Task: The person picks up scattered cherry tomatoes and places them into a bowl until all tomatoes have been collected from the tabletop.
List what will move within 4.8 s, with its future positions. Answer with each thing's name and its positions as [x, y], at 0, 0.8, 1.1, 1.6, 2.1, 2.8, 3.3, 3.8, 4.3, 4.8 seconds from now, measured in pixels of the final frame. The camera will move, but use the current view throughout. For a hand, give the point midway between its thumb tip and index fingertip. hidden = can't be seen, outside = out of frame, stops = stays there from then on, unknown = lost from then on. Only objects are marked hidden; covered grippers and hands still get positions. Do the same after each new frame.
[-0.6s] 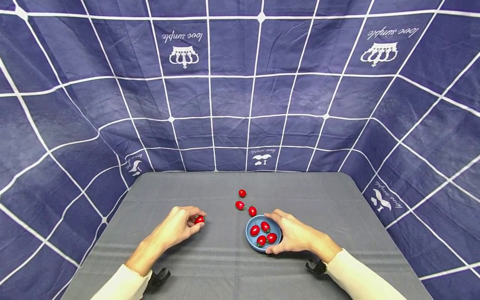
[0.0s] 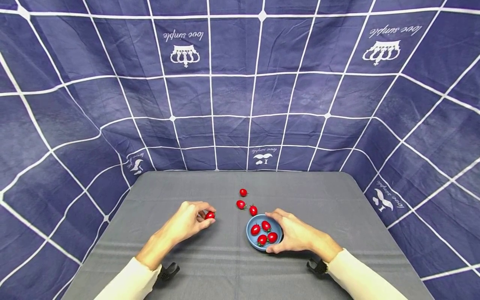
red cherry tomato: [210, 216] [228, 213] [236, 212] [250, 216] [255, 220] [256, 227] stops
left hand: [210, 220] [228, 217] [237, 216] [252, 221] [257, 225] [257, 224] [242, 218] [222, 216] [201, 217] [193, 217]

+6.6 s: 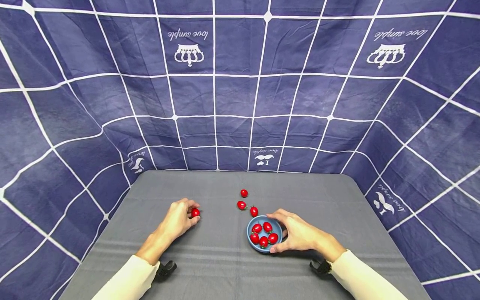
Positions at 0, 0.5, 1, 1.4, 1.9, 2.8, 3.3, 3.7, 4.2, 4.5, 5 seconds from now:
red cherry tomato: [195, 212] [201, 211] [209, 210] [213, 210] [224, 210] [248, 215] [259, 221] [264, 223] [264, 226] [264, 228] [264, 231]
left hand: [194, 216] [200, 216] [209, 215] [214, 216] [225, 215] [250, 220] [262, 225] [267, 227] [267, 227] [265, 226] [260, 220]

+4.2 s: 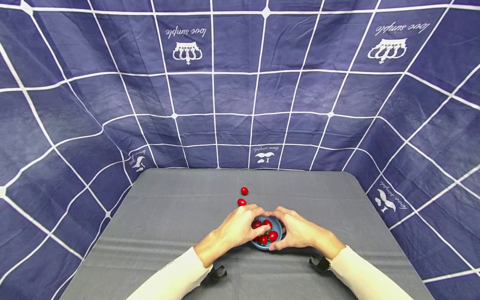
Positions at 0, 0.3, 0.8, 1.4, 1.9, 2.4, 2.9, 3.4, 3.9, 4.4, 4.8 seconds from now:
left hand: [267, 225] [264, 224] [260, 218] [252, 210] [251, 208] [253, 213] [251, 213] [251, 209] [252, 207] [252, 208] [255, 213]

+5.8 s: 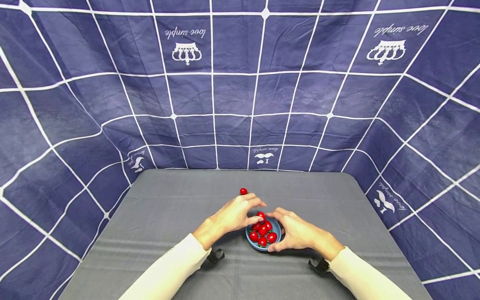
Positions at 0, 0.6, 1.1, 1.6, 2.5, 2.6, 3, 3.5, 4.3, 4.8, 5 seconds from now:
red cherry tomato: [241, 204] [241, 204] [241, 204] [241, 204] [239, 205] [239, 205] [238, 204] [240, 203] [244, 206] [250, 211] [254, 215]
left hand: [262, 216] [258, 212] [252, 206] [244, 205] [240, 209] [240, 209] [240, 209] [241, 208] [246, 211] [254, 217] [258, 221]

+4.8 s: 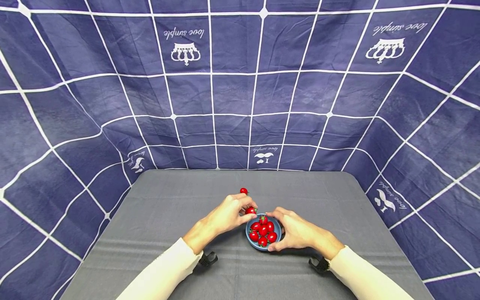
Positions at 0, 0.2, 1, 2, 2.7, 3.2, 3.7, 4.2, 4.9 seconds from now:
red cherry tomato: [250, 211] [254, 215] [259, 228] [259, 237] stops
left hand: [254, 216] [258, 221] [263, 235] [261, 225] [253, 209] [247, 200] [243, 197] stops

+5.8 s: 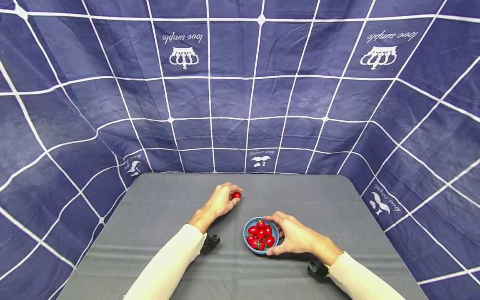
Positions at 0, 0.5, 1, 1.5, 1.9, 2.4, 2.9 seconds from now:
red cherry tomato: [236, 196] [240, 197] [244, 203] [248, 211] [252, 216] [261, 226] [265, 232]
left hand: [237, 198] [241, 200] [245, 207] [249, 215] [254, 220] [263, 231] [268, 236]

